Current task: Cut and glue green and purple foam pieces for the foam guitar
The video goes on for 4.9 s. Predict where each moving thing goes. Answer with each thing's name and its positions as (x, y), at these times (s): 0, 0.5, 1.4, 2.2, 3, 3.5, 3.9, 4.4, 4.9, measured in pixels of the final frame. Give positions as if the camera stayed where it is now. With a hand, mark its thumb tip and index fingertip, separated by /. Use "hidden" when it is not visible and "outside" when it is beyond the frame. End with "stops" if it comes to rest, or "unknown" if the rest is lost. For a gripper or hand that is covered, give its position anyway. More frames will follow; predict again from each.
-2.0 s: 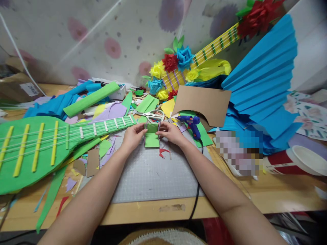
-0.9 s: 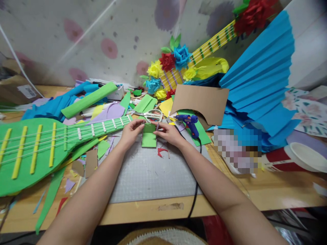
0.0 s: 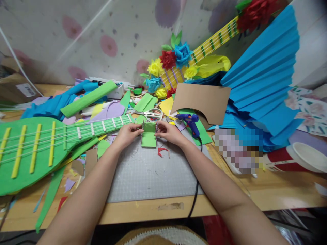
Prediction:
folded green foam piece: (149, 135) (149, 135) (152, 135) (151, 131) stops
left hand: (144, 131)/(145, 128) (145, 129)/(145, 129) (145, 130)/(146, 127) (157, 146)/(144, 115) (154, 141)/(142, 116) (153, 137)/(144, 114) (154, 136)/(142, 114) stops
right hand: (155, 135)/(152, 125) (154, 136)/(152, 129) (161, 137)/(153, 127) (159, 132)/(157, 130) stops

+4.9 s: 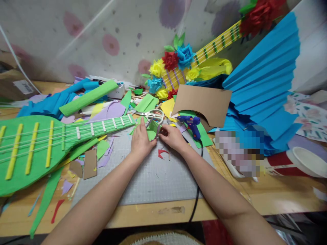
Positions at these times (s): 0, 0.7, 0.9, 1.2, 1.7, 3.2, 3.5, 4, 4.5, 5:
left hand: (155, 138)/(143, 117) (150, 123)/(151, 120) (148, 124)/(150, 120) (147, 124)/(148, 121) (148, 126)/(148, 123) (150, 129)/(147, 126) (150, 128)/(147, 125) (147, 126)/(146, 125) stops
right hand: (161, 135)/(158, 131) (155, 131)/(157, 126) (156, 130)/(158, 124) (158, 130)/(160, 121) (160, 129)/(160, 122) (160, 128)/(160, 124) stops

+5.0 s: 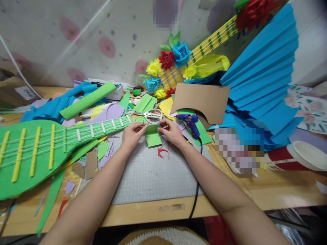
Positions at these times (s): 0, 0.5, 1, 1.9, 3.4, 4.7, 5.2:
folded green foam piece: (153, 135) (153, 135) (153, 135) (153, 134) (152, 130) (149, 134) (147, 132)
left hand: (146, 126)/(145, 126) (147, 127)/(145, 126) (148, 128)/(145, 128) (147, 129)/(145, 128) (146, 132)/(143, 126) (153, 134)/(144, 127) (152, 131)/(146, 125)

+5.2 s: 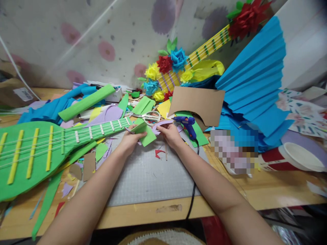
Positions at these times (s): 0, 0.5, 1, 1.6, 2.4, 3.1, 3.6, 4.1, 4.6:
curved purple foam piece: (160, 125) (161, 122) (155, 125) (150, 131) (151, 131) (150, 132) (150, 131) (149, 131) (153, 128)
left hand: (150, 133)/(144, 127) (148, 134)/(143, 126) (149, 136)/(141, 127) (150, 137)/(142, 128) (149, 138)/(143, 129) (149, 137)/(146, 130) (148, 137)/(148, 131) (146, 138)/(147, 132) (144, 132)/(138, 122)
right hand: (156, 127)/(158, 124) (158, 125)/(159, 123) (152, 133)/(153, 129) (151, 134)/(150, 131) (150, 136)/(151, 132) (149, 137)/(150, 133) (149, 136)/(150, 133) (148, 137)/(149, 134) (152, 132)/(154, 129)

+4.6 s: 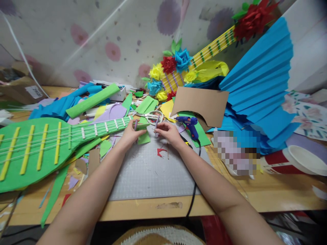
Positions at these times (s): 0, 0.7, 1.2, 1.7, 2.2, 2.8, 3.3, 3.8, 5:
folded green foam piece: (143, 133) (143, 133) (141, 132) (137, 131) (133, 127) stops
blue hot glue gun: (189, 123) (189, 123) (189, 123) (189, 123) (177, 122) (163, 122) (162, 122) (162, 124) hidden
left hand: (147, 130)/(141, 121) (149, 126)/(148, 120) (143, 126)/(144, 118) (134, 123)/(137, 124) (129, 120)/(130, 120) stops
right hand: (154, 131)/(156, 128) (157, 132)/(155, 130) (158, 132)/(157, 130) (186, 119)/(184, 117) unknown

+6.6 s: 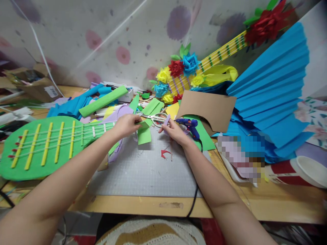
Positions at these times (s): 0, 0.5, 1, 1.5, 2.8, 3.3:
curved purple foam piece: (165, 124) (166, 124) (164, 125) (163, 123) (158, 127) (157, 127)
left hand: (141, 126)/(141, 126) (144, 123)/(143, 122) (145, 122)/(145, 121) (146, 122)/(147, 121) (149, 122)/(150, 122) (150, 123)/(150, 122)
right hand: (162, 125)/(160, 121) (162, 128)/(158, 124) (159, 130)/(162, 124) (160, 131)/(160, 128) (156, 133)/(161, 130) (155, 133)/(158, 130)

